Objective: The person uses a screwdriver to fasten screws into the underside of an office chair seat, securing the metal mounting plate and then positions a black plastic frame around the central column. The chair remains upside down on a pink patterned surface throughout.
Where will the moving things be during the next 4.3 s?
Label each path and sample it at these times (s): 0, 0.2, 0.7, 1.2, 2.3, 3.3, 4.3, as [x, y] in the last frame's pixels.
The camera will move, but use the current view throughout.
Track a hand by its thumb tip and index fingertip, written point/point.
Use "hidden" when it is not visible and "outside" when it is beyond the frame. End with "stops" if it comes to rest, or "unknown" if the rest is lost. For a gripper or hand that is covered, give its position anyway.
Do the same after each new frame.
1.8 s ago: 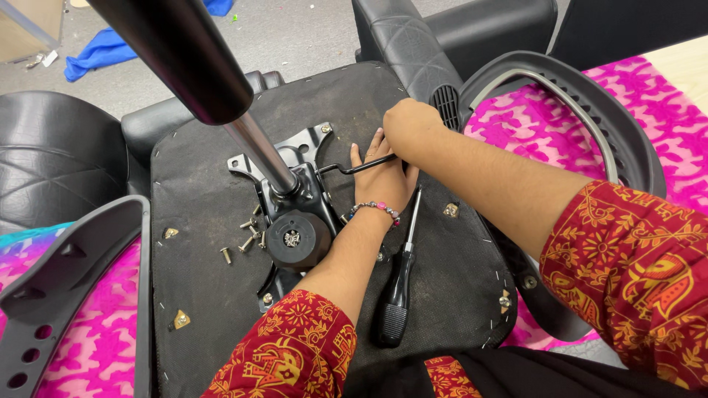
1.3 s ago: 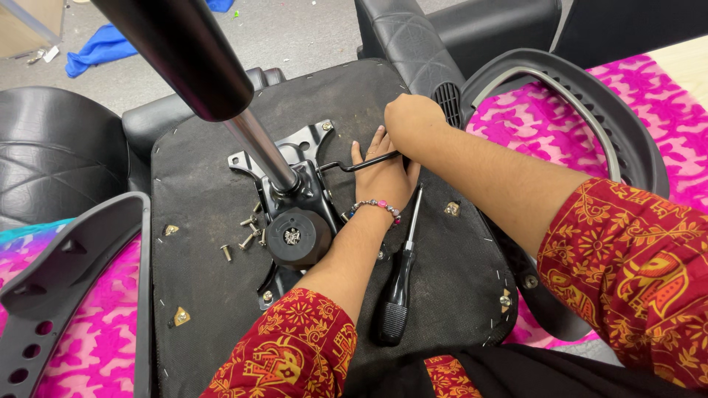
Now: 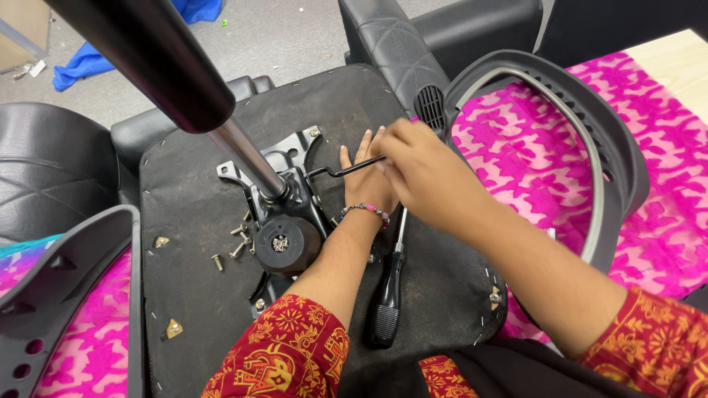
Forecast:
black-handled screwdriver: [392, 276] [392, 276] [388, 265] [430, 187] [453, 54] [435, 68] [437, 75]
left hand: [405, 166]/[400, 137] [404, 162]/[405, 126] [408, 151]/[400, 115] [402, 133]/[383, 123] [401, 110]/[398, 116] [396, 140]/[406, 135] [381, 126]/[398, 130]
right hand: [389, 171]/[384, 157] [424, 218]/[395, 204] [408, 235]/[400, 219] [448, 168]/[436, 155] [422, 105]/[420, 102] [413, 113]/[414, 111] [416, 107]/[413, 102]

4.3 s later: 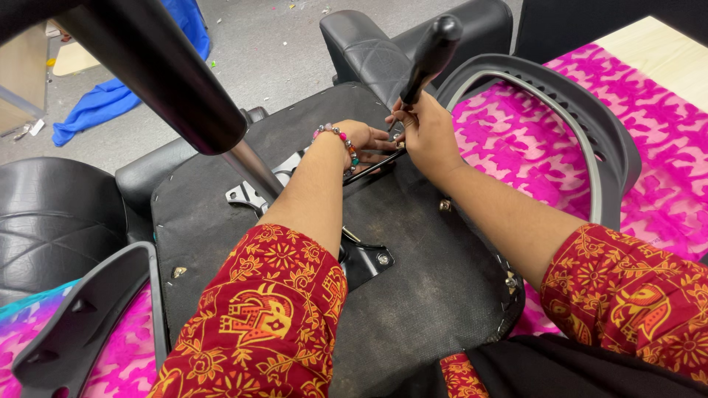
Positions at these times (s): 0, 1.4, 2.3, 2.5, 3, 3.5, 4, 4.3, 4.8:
black-handled screwdriver: [418, 80] [392, 79] [399, 74] [389, 75] [399, 70] [380, 67] [376, 71] stops
left hand: [371, 135]/[389, 136] [398, 129]/[394, 133] [394, 126]/[390, 128] [394, 129]/[392, 128] stops
right hand: [403, 112]/[399, 108] [393, 115]/[399, 109] [380, 103]/[389, 88] [383, 102]/[384, 91] [378, 100]/[388, 82] [374, 98]/[384, 78] [373, 101]/[372, 87] [375, 101]/[383, 76] [382, 103]/[370, 87]

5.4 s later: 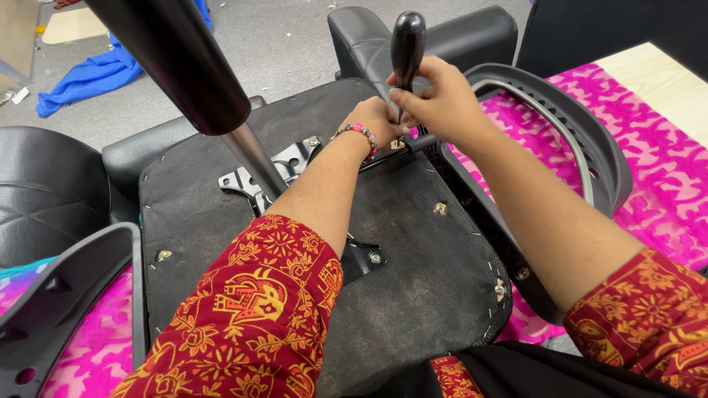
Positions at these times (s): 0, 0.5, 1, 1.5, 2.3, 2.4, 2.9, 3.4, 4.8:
black-handled screwdriver: [405, 69] [417, 66] [416, 66] [404, 65] [402, 61] [406, 59] [404, 60] [415, 57] [430, 61]
left hand: [405, 129]/[397, 135] [413, 127]/[395, 139] [415, 129]/[397, 121] [409, 126]/[397, 129] [407, 123]/[398, 124] stops
right hand: [396, 99]/[398, 85] [396, 92]/[412, 55] [400, 92]/[412, 69] [400, 92]/[391, 82] [397, 89]/[394, 76] [401, 89]/[413, 80] [388, 89]/[414, 74] [402, 87]/[422, 78] [410, 85]/[429, 54]

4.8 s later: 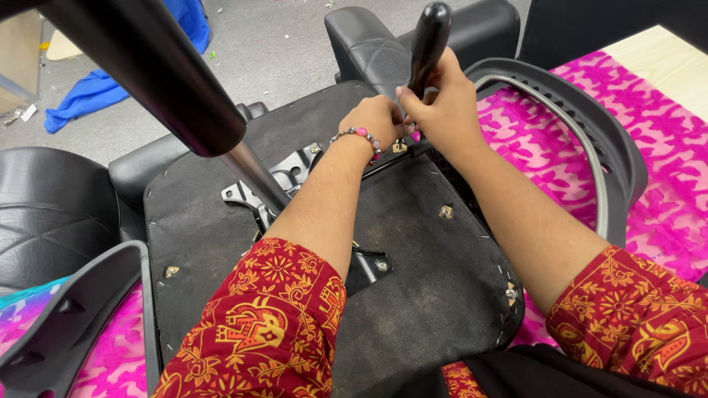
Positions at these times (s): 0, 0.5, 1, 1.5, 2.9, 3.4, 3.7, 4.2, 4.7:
black-handled screwdriver: [423, 66] [408, 64] [397, 71] [404, 68] [406, 65] [392, 72] [402, 69] [413, 66] [413, 66]
right hand: [404, 92]/[421, 59] [394, 96]/[417, 82] [392, 106]/[396, 90] [402, 103]/[393, 81] [400, 98]/[419, 80] [393, 105]/[402, 88] [392, 107]/[395, 85] [393, 100]/[412, 73] [394, 98]/[418, 85]

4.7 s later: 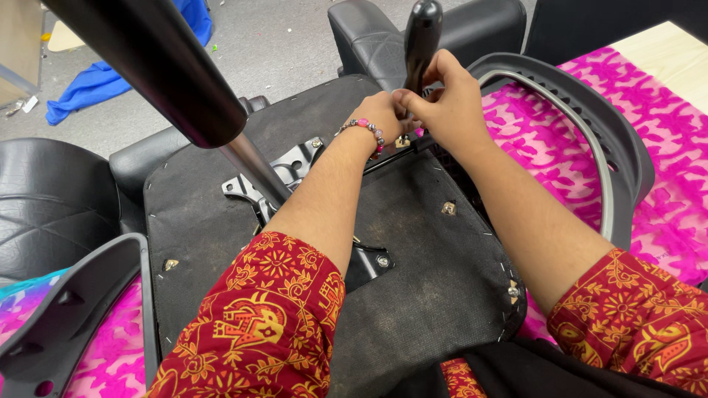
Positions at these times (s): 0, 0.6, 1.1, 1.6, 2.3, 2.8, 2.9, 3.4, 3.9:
black-handled screwdriver: [418, 60] [432, 61] [421, 67] [418, 70] [405, 71] [419, 69] [413, 69] [410, 62] [417, 60]
left hand: [415, 125]/[401, 129] [410, 123]/[406, 127] [410, 122]/[412, 120] [416, 132]/[411, 124] [411, 122]/[401, 129] [415, 128]/[403, 129] [412, 120]/[409, 121] [413, 120]/[402, 124] [418, 119]/[408, 124]
right hand: [398, 93]/[422, 80] [407, 91]/[427, 57] [397, 99]/[414, 72] [399, 102]/[414, 73] [391, 104]/[409, 80] [398, 104]/[412, 71] [394, 105]/[401, 79] stops

